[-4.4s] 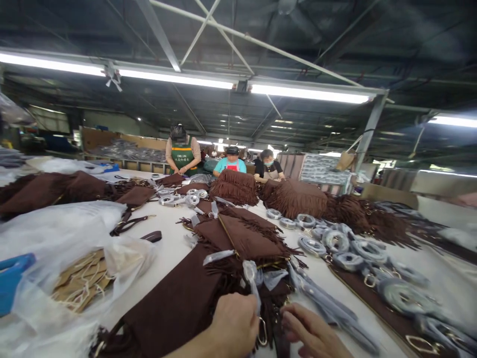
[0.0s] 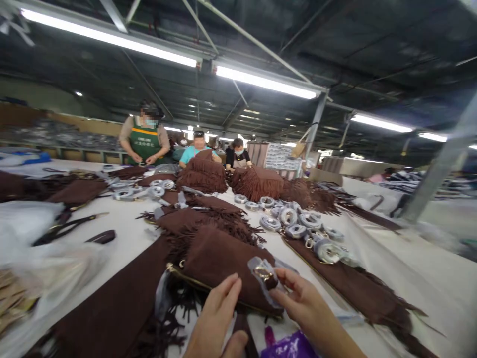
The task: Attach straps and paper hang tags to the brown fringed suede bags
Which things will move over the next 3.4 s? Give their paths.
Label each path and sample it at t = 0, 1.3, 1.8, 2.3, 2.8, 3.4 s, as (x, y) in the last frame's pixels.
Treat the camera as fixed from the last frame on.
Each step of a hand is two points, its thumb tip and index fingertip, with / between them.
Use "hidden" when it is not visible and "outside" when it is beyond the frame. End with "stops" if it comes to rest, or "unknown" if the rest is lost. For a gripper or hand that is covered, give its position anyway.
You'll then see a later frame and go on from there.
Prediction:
brown fringed suede bag: (222, 263) (232, 274) (233, 272) (234, 264) (230, 271) (234, 267)
coiled strap in plastic wrap: (265, 275) (188, 339) (186, 354) (186, 317) outside outside
left hand: (245, 337)/(243, 287) (190, 295)/(200, 295) (185, 294)/(196, 303) (182, 293)/(188, 306) (167, 290)/(175, 269) (205, 287)/(212, 282)
right hand: (269, 288)/(261, 277) (207, 316)/(207, 340) (201, 305)/(196, 317) (195, 306)/(190, 313) (188, 308)/(179, 312) (309, 315)/(305, 328)

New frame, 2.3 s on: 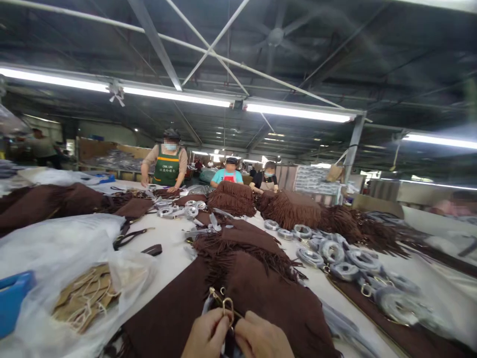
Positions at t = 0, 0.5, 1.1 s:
coiled strap in plastic wrap: (233, 345) outside outside
left hand: (229, 317)/(235, 333) (218, 309)/(222, 289) (248, 318)/(254, 313)
right hand: (239, 336)/(235, 343) (238, 333)/(230, 336) outside

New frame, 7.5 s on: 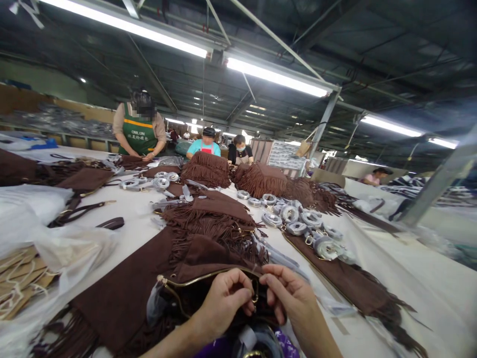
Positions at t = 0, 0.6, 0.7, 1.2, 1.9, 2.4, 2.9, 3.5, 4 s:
brown fringed suede bag: (212, 264) (215, 266) (214, 264) (213, 263) (215, 264) (215, 264) (214, 264) (235, 281) (228, 293)
coiled strap in plastic wrap: (257, 345) (257, 345) (257, 345) (257, 345) (257, 345) (257, 345) outside outside hidden
left hand: (253, 295)/(249, 294) (233, 290)/(239, 295) (228, 291)/(233, 296) (257, 301)/(252, 299) (250, 295)/(251, 305) (246, 298)/(247, 309) (253, 293)/(255, 307) (210, 276)/(206, 283) (171, 299)/(182, 305)
right hand: (266, 274)/(262, 273) (260, 286)/(263, 285) (261, 290)/(261, 292) (262, 293)/(261, 301) (259, 292)/(256, 299) (258, 298)/(255, 310) (265, 335)/(256, 318) outside (247, 357)/(224, 340)

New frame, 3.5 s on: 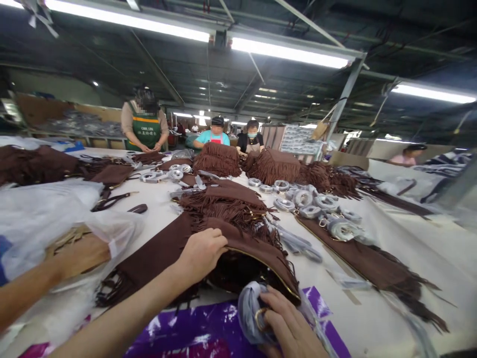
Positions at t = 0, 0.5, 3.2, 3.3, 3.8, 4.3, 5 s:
brown fringed suede bag: (246, 254) (239, 264) (243, 252) stops
brown paper hang tag with string: hidden hidden (176, 242) (206, 243) (278, 288) (302, 297) outside
left hand: (224, 248)/(221, 254) (192, 264)/(201, 270) (173, 194)/(169, 197) (206, 211)/(202, 215) (252, 254)/(243, 256) (274, 258)/(258, 260) (317, 274)/(318, 284)
right hand: (268, 326)/(258, 318) (259, 312)/(238, 299) (216, 276)/(223, 226) (213, 275)/(217, 227) (280, 282)/(266, 268) (307, 288)/(291, 275) (331, 294)/(337, 314)

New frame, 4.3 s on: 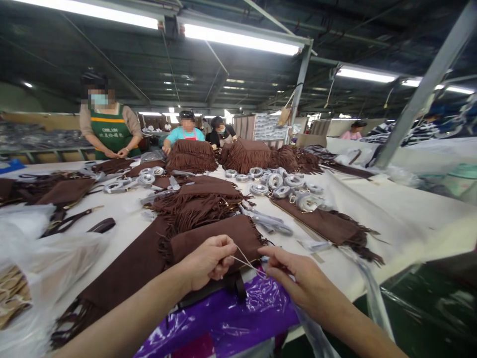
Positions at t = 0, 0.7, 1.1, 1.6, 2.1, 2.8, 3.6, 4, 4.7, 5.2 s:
brown fringed suede bag: (212, 244) (212, 244) (212, 250) (195, 255) (187, 259) (191, 257) (193, 256) (193, 255) (194, 256) (190, 256)
brown paper hang tag with string: (268, 274) (321, 325) (294, 271) (274, 281) (250, 293) (253, 295) (250, 297) (250, 299) (251, 299) (252, 293)
left hand: (241, 246)/(229, 251) (282, 249)/(284, 258) (272, 271)/(263, 281) (245, 251)/(238, 256) (231, 255)/(228, 263) (229, 270)/(232, 272) (230, 272)/(226, 272) (231, 272)/(226, 272) (235, 268)/(230, 277) (230, 249)/(230, 257)
right hand: (272, 265)/(259, 257) (293, 264)/(300, 280) (282, 257)/(284, 266) (240, 276)/(235, 282) (235, 262)/(238, 272) (247, 270)/(242, 277) (246, 266)/(240, 271) (248, 270)/(246, 282) (246, 267)/(250, 284) (249, 267)/(243, 259)

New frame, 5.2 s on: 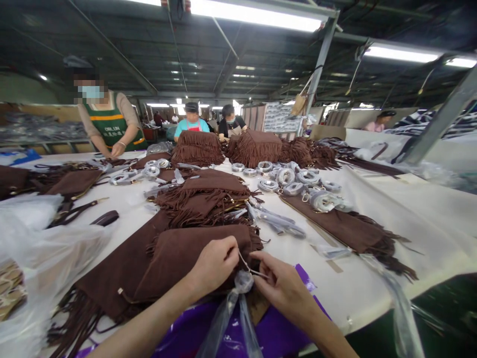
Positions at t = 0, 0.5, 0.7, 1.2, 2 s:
brown paper hang tag with string: (258, 305) (261, 279) (261, 279) (260, 278) (265, 273)
left hand: (235, 252)/(234, 262) (244, 238)/(243, 247) (254, 257)/(253, 256) (246, 253)/(246, 260) (251, 252)/(244, 257)
right hand: (256, 275)/(248, 264) (250, 251)/(250, 262) (252, 251)/(254, 264) (254, 249)/(257, 263) (270, 285)/(261, 269)

